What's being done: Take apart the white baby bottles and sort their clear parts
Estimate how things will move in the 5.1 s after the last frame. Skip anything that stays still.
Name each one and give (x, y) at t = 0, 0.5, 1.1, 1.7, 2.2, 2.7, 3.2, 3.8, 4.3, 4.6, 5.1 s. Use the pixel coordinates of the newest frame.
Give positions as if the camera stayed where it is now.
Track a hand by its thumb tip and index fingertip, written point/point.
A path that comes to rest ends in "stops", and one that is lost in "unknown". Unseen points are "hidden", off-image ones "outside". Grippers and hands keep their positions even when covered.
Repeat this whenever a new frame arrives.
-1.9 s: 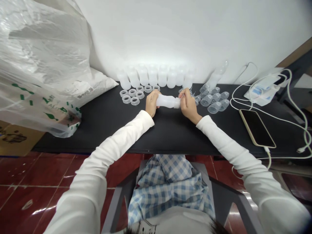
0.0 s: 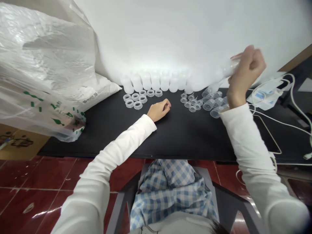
white baby bottle with clear cap: (224, 72) (204, 77) (203, 81) stops
translucent screw ring: (158, 93) (158, 93) (159, 93) (169, 105) (167, 103) (169, 103) (172, 104) stops
clear silicone nipple: hidden hidden (193, 109) (191, 107) (183, 105) (175, 104) (174, 105) (172, 106) stops
left hand: (168, 106)/(169, 107) (166, 107)/(167, 109) (161, 103)/(162, 92) (168, 108)/(170, 105) (171, 105)/(170, 101) (167, 96)/(167, 100) (172, 98)/(172, 101) (177, 104)/(174, 103) (173, 106)/(172, 106) (173, 105)/(172, 104) (173, 106)/(170, 106)
right hand: (261, 38)/(234, 61) (206, 56)/(211, 63) (214, 59)/(220, 59) (190, 109)/(188, 105) (182, 108)/(181, 104) (171, 107)/(174, 99) (172, 103)/(177, 103) (171, 103)/(174, 100) (169, 105)/(172, 103) stops

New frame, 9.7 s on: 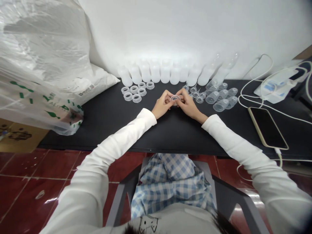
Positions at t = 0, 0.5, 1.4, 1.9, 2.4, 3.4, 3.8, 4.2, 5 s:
white baby bottle body: (193, 75) (193, 75) (193, 75) (193, 75) (193, 75) (193, 75) (193, 75) (193, 74) (178, 93)
translucent screw ring: (175, 98) (175, 99) (174, 100) (174, 100) (174, 100) (173, 99) (169, 99) (167, 98) (164, 86)
clear silicone nipple: (175, 99) (175, 100) (174, 100) (174, 100) (174, 100) (174, 98) (170, 98) (167, 95) (165, 85)
left hand: (177, 101)/(172, 98) (175, 101)/(172, 98) (175, 101)/(171, 99) (175, 102)/(172, 100) (177, 100)/(171, 99) (177, 105)/(174, 95) (170, 103)/(169, 96) (168, 101)/(166, 94) (168, 91)/(163, 81)
right hand: (172, 99)/(175, 98) (170, 102)/(176, 97) (171, 99)/(175, 99) (172, 99)/(176, 100) (172, 98)/(176, 98) (177, 95)/(176, 95) (194, 62)/(196, 53) (191, 68)/(194, 61) (173, 92)/(174, 83)

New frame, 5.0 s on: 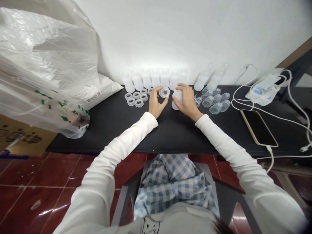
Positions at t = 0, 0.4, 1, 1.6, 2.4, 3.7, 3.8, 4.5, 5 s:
white baby bottle body: (177, 98) (177, 100) (177, 96) (172, 98) (168, 102) (168, 102) (168, 103) (173, 100) (173, 97)
translucent screw ring: (164, 92) (169, 95) (189, 85) (181, 94) (180, 101) (178, 102) (179, 102) (183, 99) (183, 95)
clear silicone nipple: (165, 91) (170, 94) (191, 84) (185, 93) (184, 101) (183, 102) (183, 103) (187, 99) (187, 94)
left hand: (168, 96)/(163, 88) (172, 99)/(170, 88) (182, 102)/(176, 89) (172, 103)/(170, 88) (171, 96)/(167, 93) (161, 85)/(164, 97) (163, 86)/(165, 97) (175, 103)/(175, 96) (173, 102)/(171, 92)
right hand: (172, 97)/(173, 89) (170, 101)/(170, 91) (186, 88)/(189, 80) (184, 93)/(183, 90) (180, 107)/(182, 98) (174, 107)/(175, 99) (175, 105)/(177, 102) (184, 93)/(185, 105) (190, 91)/(191, 95)

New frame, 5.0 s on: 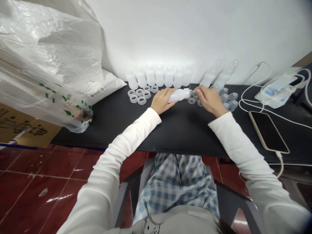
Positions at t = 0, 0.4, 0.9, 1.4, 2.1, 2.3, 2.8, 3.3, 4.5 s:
white baby bottle body: (177, 96) (174, 94) (176, 96) (176, 95) (179, 103) (180, 103) (180, 101) (182, 100) (200, 70)
translucent screw ring: (187, 94) (182, 91) (184, 95) (185, 95) (189, 103) (189, 103) (190, 101) (191, 100) hidden
clear silicone nipple: (192, 93) (187, 88) (189, 95) (190, 94) hidden hidden hidden hidden hidden
clear bottle cap: (213, 102) (212, 102) (203, 86) (197, 92) (193, 100) (193, 101) (195, 100) (196, 98) (212, 55)
left hand: (176, 100)/(175, 91) (173, 101)/(172, 91) (174, 101)/(175, 92) (175, 102)/(175, 91) (182, 110)/(182, 100) (180, 110)/(182, 99) (181, 109)/(182, 96) (182, 107)/(183, 96) (172, 100)/(175, 100)
right hand: (195, 89)/(196, 94) (208, 100)/(213, 96) (202, 84)/(202, 80) (194, 93)/(194, 88) (190, 93)/(188, 98) (191, 93)/(191, 101) (193, 95)/(190, 96) (196, 90)/(194, 98) (204, 52)/(214, 53)

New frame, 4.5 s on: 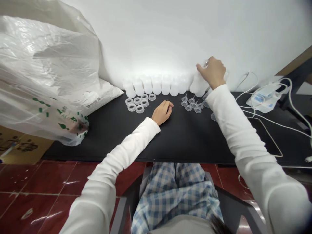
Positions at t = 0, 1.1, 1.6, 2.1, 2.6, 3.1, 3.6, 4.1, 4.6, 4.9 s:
white baby bottle body: (196, 83) (195, 91) stops
white baby bottle body: (183, 85) (183, 85) (175, 91) (174, 97) stops
translucent screw ring: (152, 97) (152, 97) (152, 97) (152, 99) (163, 105) (172, 106) (176, 107) (177, 109) stops
clear bottle cap: (205, 65) hidden (200, 74) stops
clear silicone nipple: hidden hidden hidden hidden (186, 104) (182, 105) (178, 107) (178, 108) (175, 109) (175, 111)
left hand: (169, 107)/(172, 107) (169, 107)/(172, 107) (160, 105)/(160, 96) (157, 104)/(158, 100) (166, 104)/(166, 103) (170, 99)/(173, 100) (176, 104)/(175, 100) (179, 107)/(178, 104) (176, 109)/(173, 105) (175, 109)/(173, 108)
right hand: (197, 62)/(206, 63) (185, 79)/(186, 80) (177, 87)/(176, 84) (182, 98)/(182, 93) (184, 105)/(185, 101) (180, 108)/(180, 102) (175, 111)/(176, 107) (176, 107)/(181, 104) (174, 110)/(176, 108) (174, 110)/(177, 110)

